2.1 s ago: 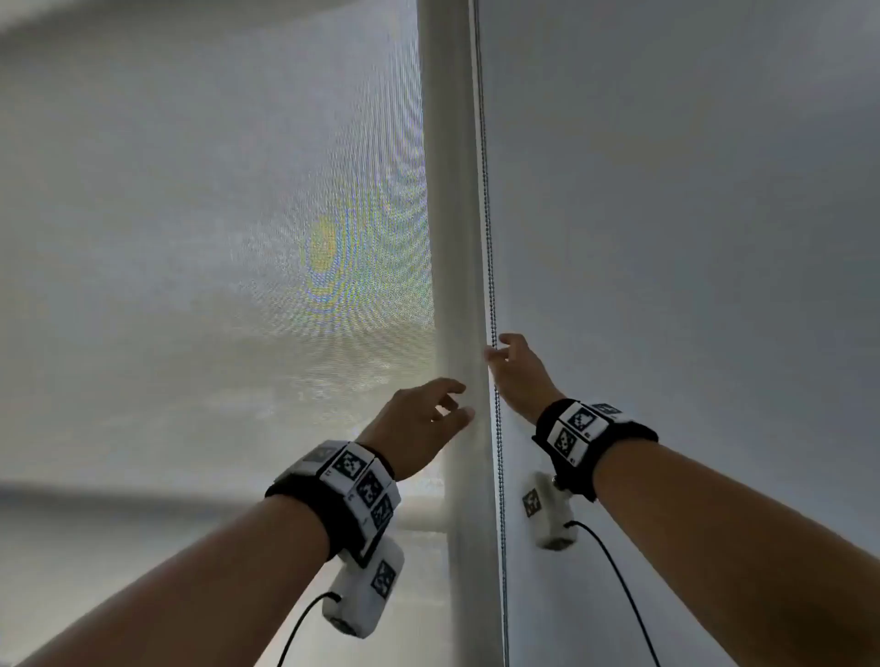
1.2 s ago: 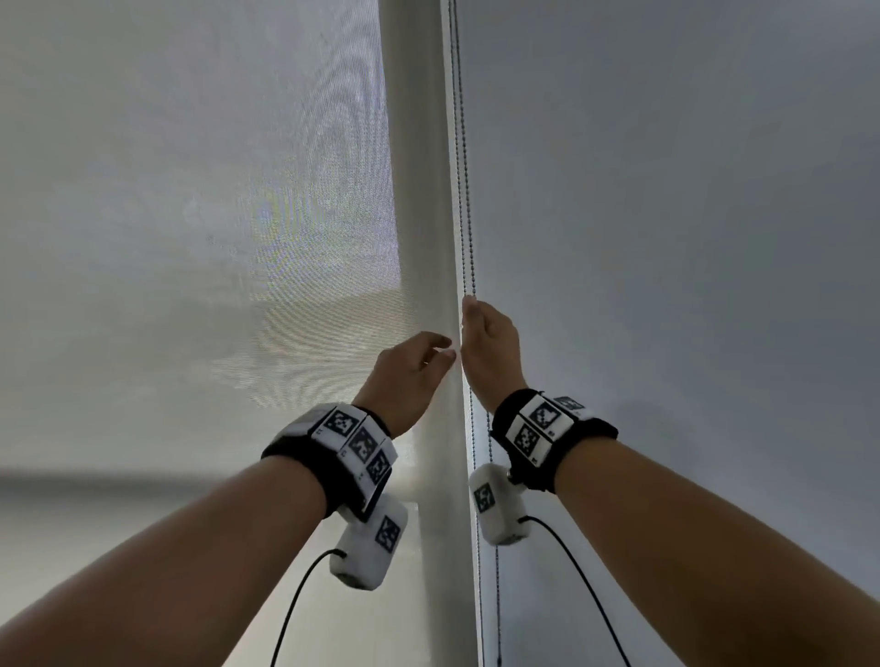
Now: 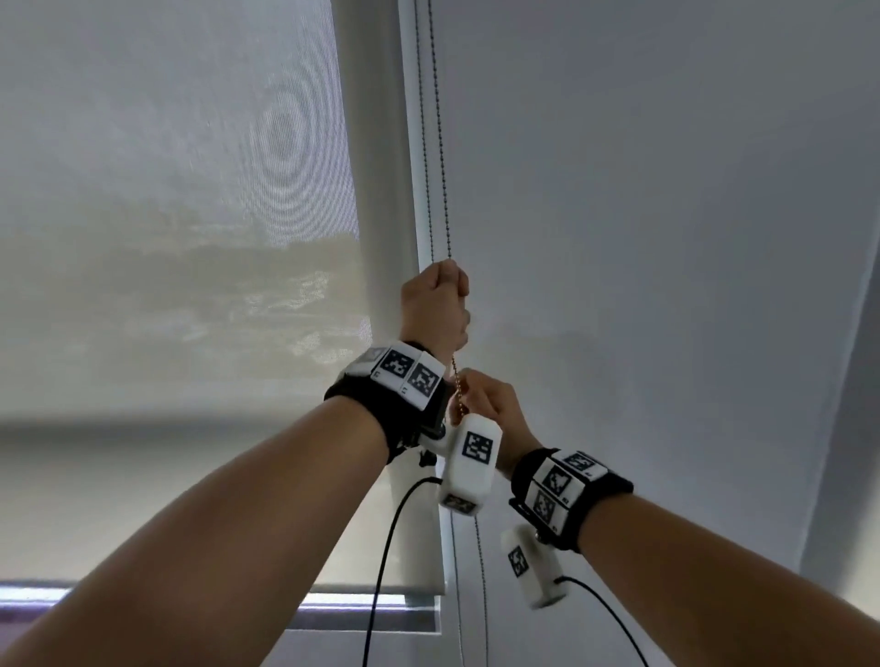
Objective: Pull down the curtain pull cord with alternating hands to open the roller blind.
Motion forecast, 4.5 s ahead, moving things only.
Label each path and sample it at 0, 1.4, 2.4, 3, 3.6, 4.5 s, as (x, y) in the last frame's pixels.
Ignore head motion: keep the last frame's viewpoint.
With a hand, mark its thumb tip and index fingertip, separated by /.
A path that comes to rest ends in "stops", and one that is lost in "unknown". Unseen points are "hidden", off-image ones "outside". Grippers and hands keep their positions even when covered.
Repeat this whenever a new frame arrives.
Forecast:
beaded pull cord: (452, 330) (468, 340) (441, 337) (455, 325) (455, 354) (457, 339)
grey fabric roller blind: (213, 296) (207, 252) (196, 218) (186, 187) (204, 164) (174, 105)
left hand: (449, 279)/(462, 292) (452, 251)/(488, 262) (437, 417)/(448, 394) (419, 296)/(458, 306) (451, 304)/(457, 286) (466, 410)/(472, 410)
right hand: (464, 388)/(452, 405) (468, 363)/(474, 405) (435, 239)/(418, 272) (447, 316)/(453, 353) (450, 394)/(465, 429) (445, 208)/(455, 254)

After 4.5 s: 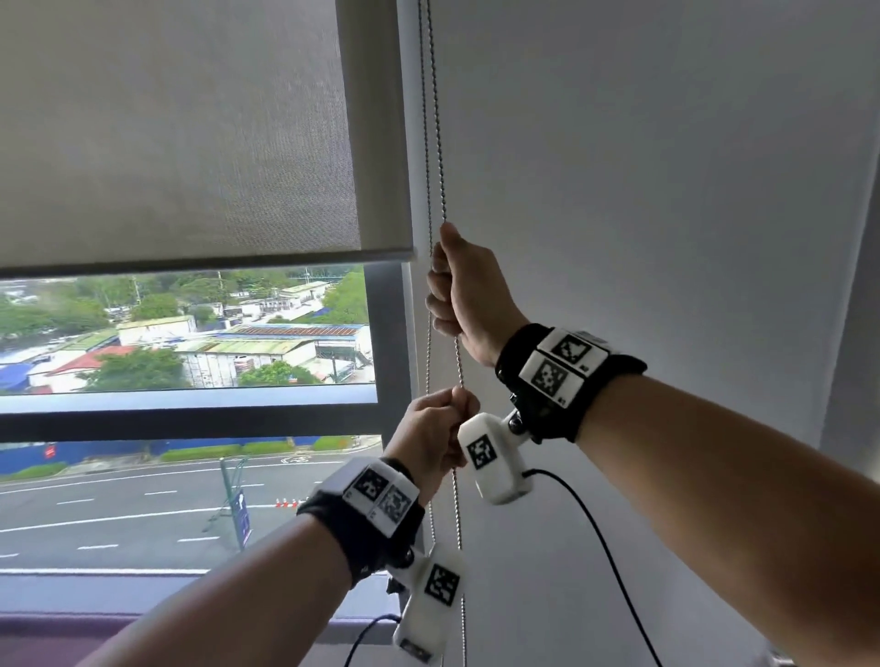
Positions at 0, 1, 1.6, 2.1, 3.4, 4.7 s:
beaded pull cord: (457, 351) (467, 346) (453, 333) (460, 343) (460, 327) (476, 356)
grey fabric roller blind: (199, 132) (247, 89) (196, 32) outside hidden hidden
left hand: (464, 419)/(470, 419) (465, 314)/(480, 316) (450, 398)/(465, 397) (451, 402)/(479, 407) (456, 386)/(471, 380) (467, 292)/(481, 294)
right hand: (446, 227)/(456, 271) (469, 384)/(473, 423) (451, 211)/(416, 235) (455, 220)/(456, 263) (467, 233)/(436, 244) (478, 390)/(470, 421)

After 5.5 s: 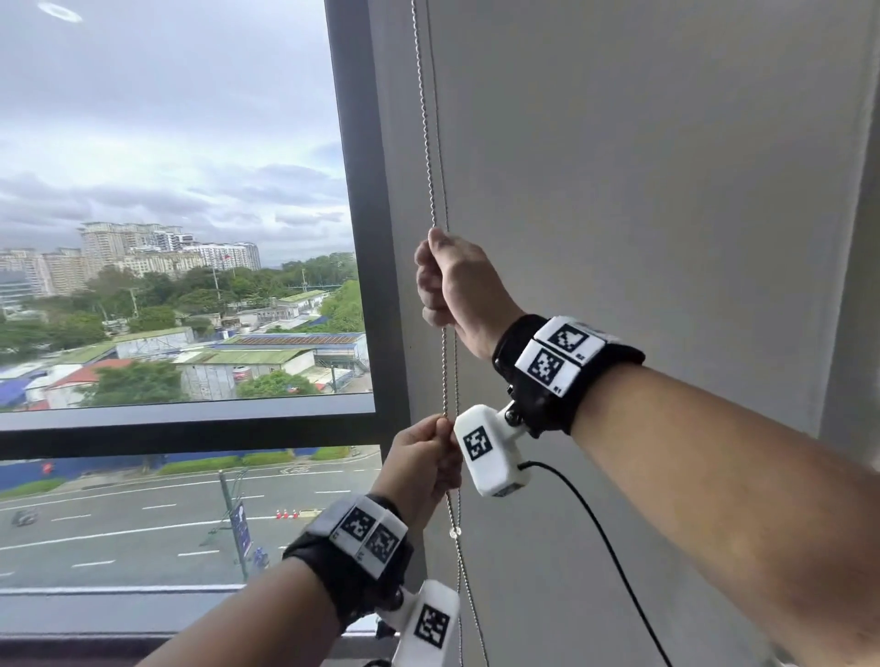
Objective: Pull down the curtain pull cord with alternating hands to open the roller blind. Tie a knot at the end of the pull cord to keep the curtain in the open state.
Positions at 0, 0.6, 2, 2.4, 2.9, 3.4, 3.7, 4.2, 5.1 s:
beaded pull cord: (444, 344) (457, 331) (438, 351) (450, 335) (456, 266) (446, 262) (442, 265) (441, 281) (422, 289)
left hand: (449, 435)/(463, 436) (427, 298)/(461, 313) (453, 443)/(469, 447) (420, 347)/(450, 351) (418, 312)/(411, 307) (426, 298)/(424, 288) (420, 296)/(420, 286) (431, 302)/(437, 298) (424, 310)/(437, 323)
right hand: (437, 233)/(423, 260) (454, 306)/(455, 340) (427, 237)/(432, 269) (441, 234)/(449, 268) (455, 258)/(437, 283) (447, 289)/(436, 278) (442, 295)/(434, 284) (440, 300)/(434, 293) (430, 363)/(436, 391)

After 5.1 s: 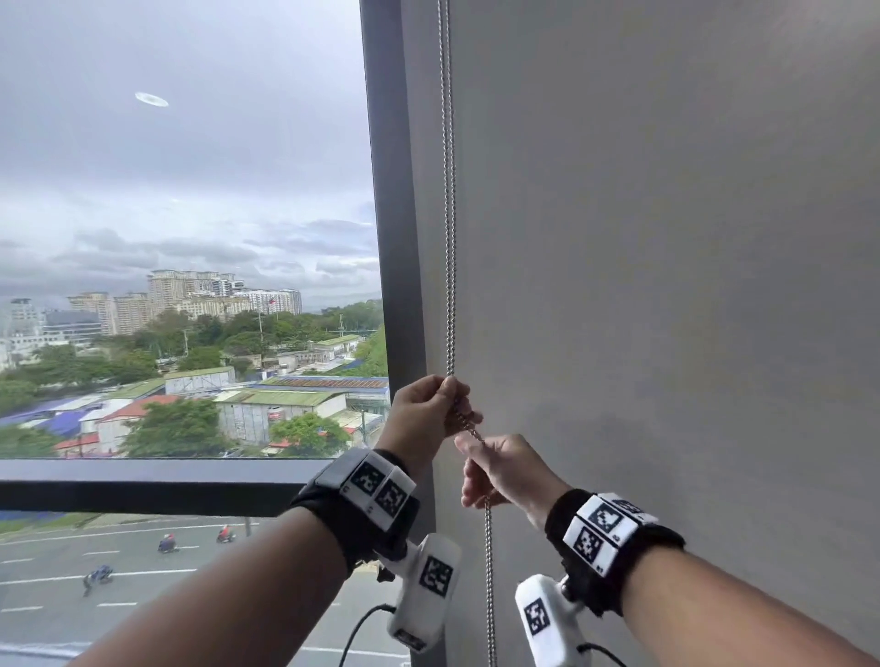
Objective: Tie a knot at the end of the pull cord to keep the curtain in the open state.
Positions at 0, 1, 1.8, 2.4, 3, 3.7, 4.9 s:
beaded pull cord: (451, 358) (448, 325) (471, 289) (469, 352) (469, 350) (493, 347) (483, 359)
left hand: (452, 381)/(465, 397) (477, 392)/(481, 389) (440, 341)/(444, 365) (473, 373)/(482, 391) (399, 379)/(397, 344) (452, 431)/(451, 439) (476, 382)/(497, 394)
right hand: (457, 439)/(463, 472) (463, 336)/(436, 337) (478, 312)/(465, 315) (467, 342)/(457, 348) (472, 389)/(480, 373) (497, 370)/(491, 378) (493, 347)/(484, 326)

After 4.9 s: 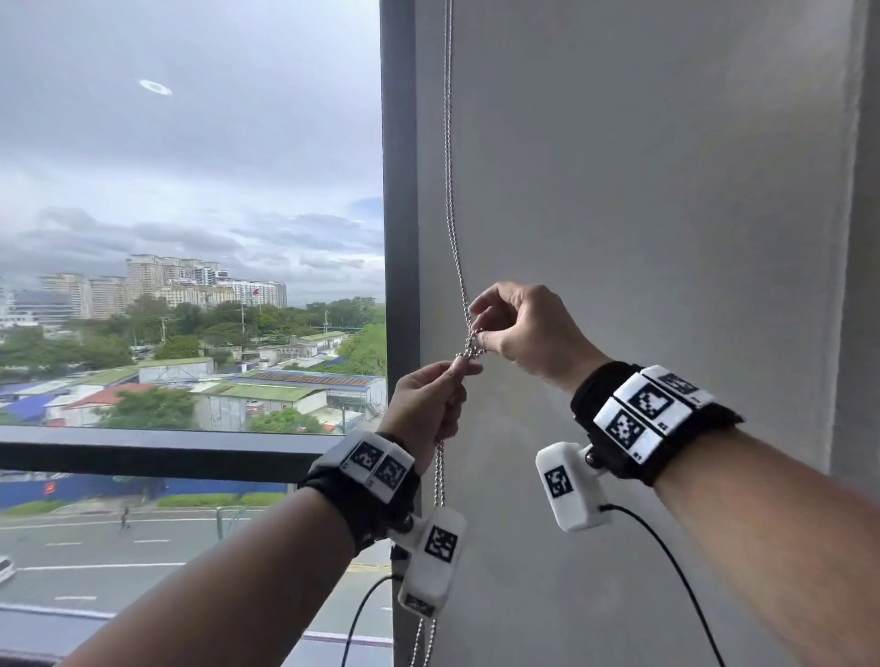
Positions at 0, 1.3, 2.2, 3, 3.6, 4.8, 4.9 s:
beaded pull cord: (470, 344) (491, 360) (455, 323) (459, 328) (439, 339) (504, 355) (506, 354)
left hand: (464, 361)/(480, 371) (430, 399)/(438, 416) (447, 322)/(473, 300) (477, 327)/(462, 300) (458, 330)/(456, 330) (399, 405)/(372, 410) (402, 419)/(386, 428)
right hand: (478, 335)/(472, 318) (478, 326)/(477, 343) (490, 331)/(491, 349) (469, 327)/(486, 342) (447, 363)/(439, 364) (500, 355)/(505, 365) (500, 356)/(502, 364)

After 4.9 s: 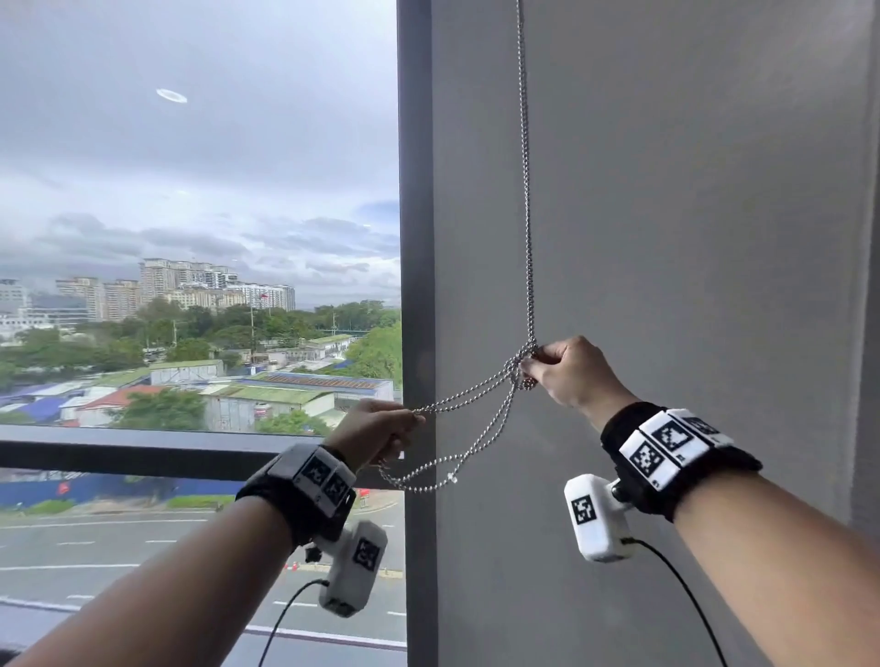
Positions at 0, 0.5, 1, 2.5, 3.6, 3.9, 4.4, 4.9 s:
beaded pull cord: (525, 358) (506, 365) (497, 363) (507, 363) (481, 309) (489, 318) (488, 308) (494, 313)
left hand: (421, 422)/(406, 431) (496, 434)/(490, 431) (486, 356)/(486, 373) (457, 424)/(467, 437) (472, 329)/(498, 304) (507, 337)/(475, 320) (512, 338)/(487, 324) (484, 346)/(475, 321)
right hand: (518, 360)/(520, 368) (502, 371)/(502, 380) (486, 381)/(496, 394) (499, 343)/(496, 351) (510, 340)/(504, 349) (502, 324)/(498, 332) (491, 303)/(481, 303) (496, 321)/(476, 328)

